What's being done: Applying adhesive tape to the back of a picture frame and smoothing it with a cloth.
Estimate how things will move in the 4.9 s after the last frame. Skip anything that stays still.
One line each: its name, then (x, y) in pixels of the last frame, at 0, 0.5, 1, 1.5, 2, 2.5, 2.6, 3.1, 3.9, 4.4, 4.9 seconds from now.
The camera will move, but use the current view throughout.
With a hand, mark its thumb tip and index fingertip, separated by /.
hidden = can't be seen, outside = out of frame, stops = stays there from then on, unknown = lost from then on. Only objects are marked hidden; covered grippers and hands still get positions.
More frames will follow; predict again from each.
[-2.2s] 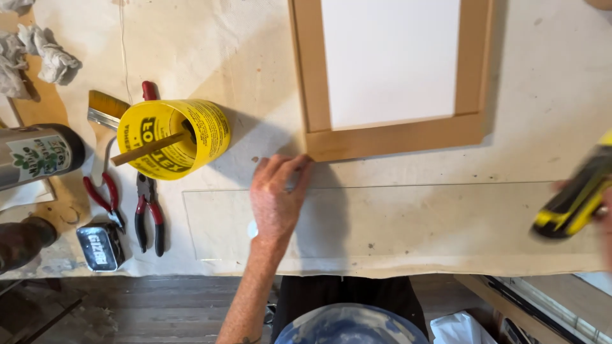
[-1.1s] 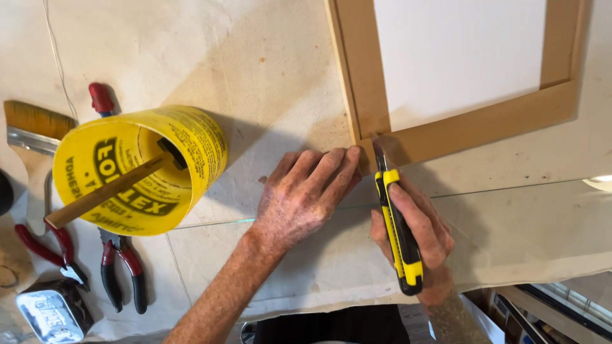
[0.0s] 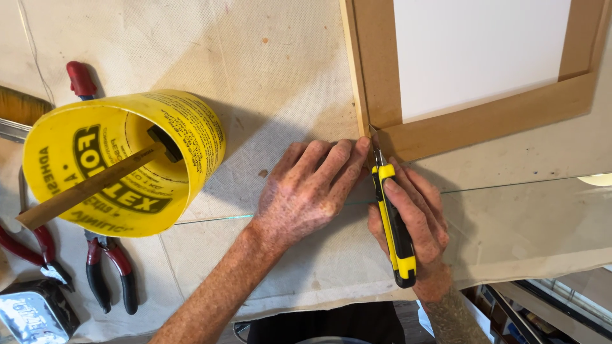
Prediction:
yellow and black utility knife: (393, 218) (392, 215) (392, 221) (394, 225) (395, 232) (399, 244) (399, 247) (406, 235) (394, 221) (394, 224) (399, 245)
left hand: (354, 163)/(362, 139) (356, 160)/(361, 137) (363, 158)/(361, 139) (369, 158)/(362, 137) (367, 157)/(363, 136) (367, 160)/(364, 139) (369, 159)/(362, 140) (363, 177)/(372, 164) (362, 178)/(365, 165) (361, 172)/(366, 161) (359, 170)/(368, 162)
right hand: (374, 204)/(389, 184) (380, 193)/(387, 181) (378, 199)/(388, 189) (374, 207)/(388, 195) (374, 215)/(390, 202) (378, 227)/(392, 213) (377, 229)/(392, 215) (380, 225)/(405, 203) (372, 209)/(387, 186) (372, 209)/(386, 192) (375, 231)/(391, 212)

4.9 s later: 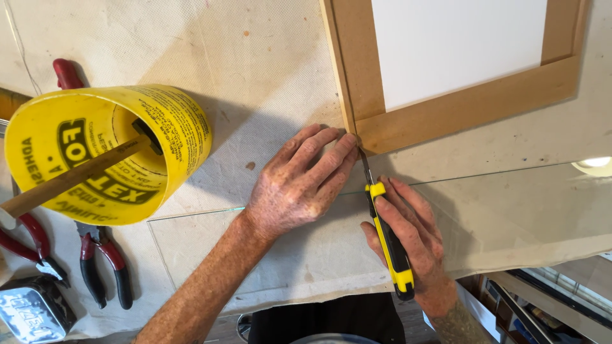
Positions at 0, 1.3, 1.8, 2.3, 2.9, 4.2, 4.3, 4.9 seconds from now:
yellow and black utility knife: (388, 234) (587, 216) (593, 166) (568, 156) (561, 156) (549, 155) (549, 157) (566, 155)
left hand: (344, 159)/(353, 152) (557, 33)/(562, 33) (534, 65)/(560, 50) (533, 58)/(554, 51) (530, 64)/(554, 48) (536, 64)/(569, 42) (537, 60)/(565, 40) (536, 51)/(568, 27)
right hand: (365, 221)/(379, 202) (545, 207)/(575, 178) (564, 154)/(584, 131) (536, 143)/(563, 120) (529, 147)/(555, 121) (513, 146)/(555, 120) (513, 146)/(555, 119) (533, 148)/(562, 121)

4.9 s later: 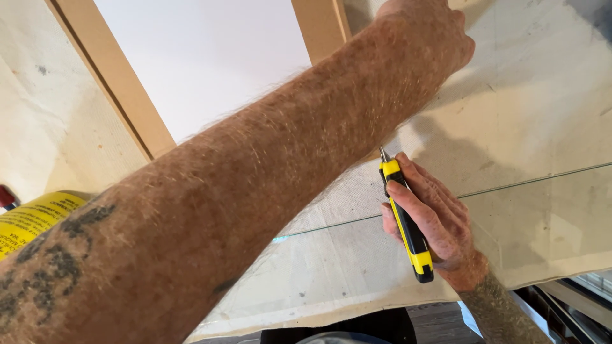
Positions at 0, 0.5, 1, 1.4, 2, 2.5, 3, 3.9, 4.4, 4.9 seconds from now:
yellow and black utility knife: (405, 216) (401, 213) (405, 215) (404, 214) (402, 213) (401, 215) (400, 218) (407, 230) (413, 241) (424, 255)
left hand: (405, 91)/(442, 57) (414, 87)/(446, 57) (404, 104)/(444, 59) (414, 90)/(447, 56) (409, 104)/(449, 57) (422, 86)/(448, 59) (422, 84)/(449, 57) (409, 93)/(446, 58) (412, 66)/(443, 40) unknown
right hand: (383, 206)/(391, 184) (381, 201)/(388, 178) (382, 203)/(391, 179) (381, 201)/(392, 178) (381, 201)/(394, 178) (380, 199)/(394, 179) (382, 202)/(395, 183) (386, 216)/(401, 197) (391, 226)/(404, 206) (396, 237)/(415, 216)

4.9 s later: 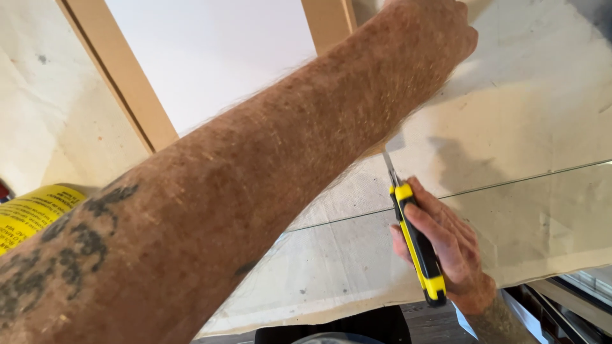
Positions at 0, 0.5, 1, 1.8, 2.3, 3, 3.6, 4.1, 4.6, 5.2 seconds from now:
yellow and black utility knife: (416, 239) (405, 210) (403, 209) (410, 229) (586, 179) (532, 109) (534, 114) stops
right hand: (389, 227)/(407, 205) (382, 199)/(400, 176) (382, 199)/(398, 175) (388, 219)/(406, 196) (544, 172)/(584, 161) (482, 145)/(499, 105) (365, 155)/(364, 147) (349, 159)/(348, 152) (297, 175)/(297, 175) (216, 201)/(218, 200)

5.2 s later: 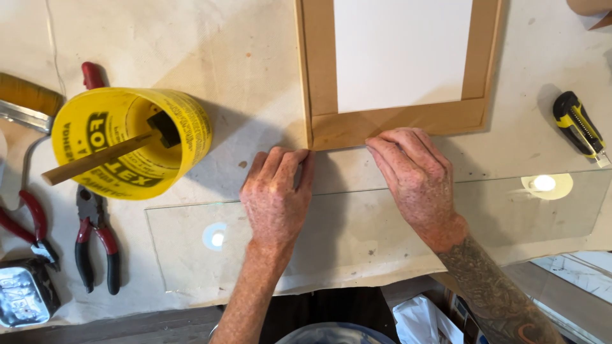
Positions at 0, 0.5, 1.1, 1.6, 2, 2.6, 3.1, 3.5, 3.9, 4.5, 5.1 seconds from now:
left hand: (308, 152)/(306, 156) (306, 152)/(304, 156) (307, 151)/(304, 151) (308, 153)/(316, 151) (310, 153)/(317, 150) (313, 151)/(317, 149) (313, 153)/(314, 152) (314, 153)/(315, 152) (314, 154)/(316, 153) stops
right hand: (372, 143)/(372, 143) (345, 147)/(345, 147) (329, 151)/(329, 150) (351, 145)/(352, 145) (389, 141)/(389, 140) (375, 147)/(375, 143) (371, 152)/(369, 146) (392, 144)/(393, 142) (440, 136)/(440, 135) (480, 136)/(480, 134) (473, 139)/(485, 127)

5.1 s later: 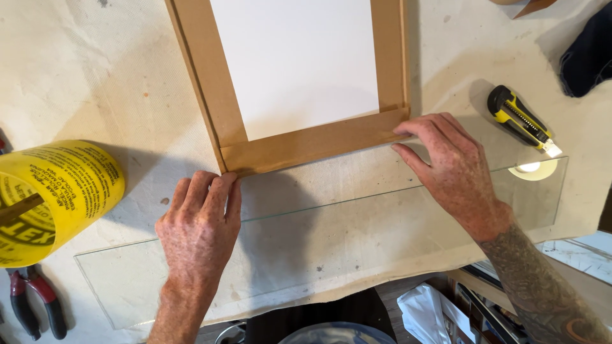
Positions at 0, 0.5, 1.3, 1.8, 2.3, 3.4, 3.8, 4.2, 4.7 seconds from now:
dark navy cloth: (587, 59) (587, 59) (587, 59) (587, 59) (587, 59) (500, 202) (471, 149) (413, 142) (403, 144)
left hand: (229, 173)/(231, 182) (225, 174)/(227, 184) (227, 176)/(226, 184) (229, 174)/(207, 201) (234, 184)/(215, 190) (477, 239)/(473, 211) (405, 236)/(406, 209) (253, 181)/(208, 158) (246, 172)/(218, 160)
right hand: (394, 144)/(401, 132) (381, 144)/(381, 136) (286, 165)/(279, 159) (251, 177)/(230, 166) (319, 153)/(303, 123) (484, 198)/(483, 183) (434, 152)/(441, 136) (404, 143)/(407, 132) (405, 146)/(409, 131)

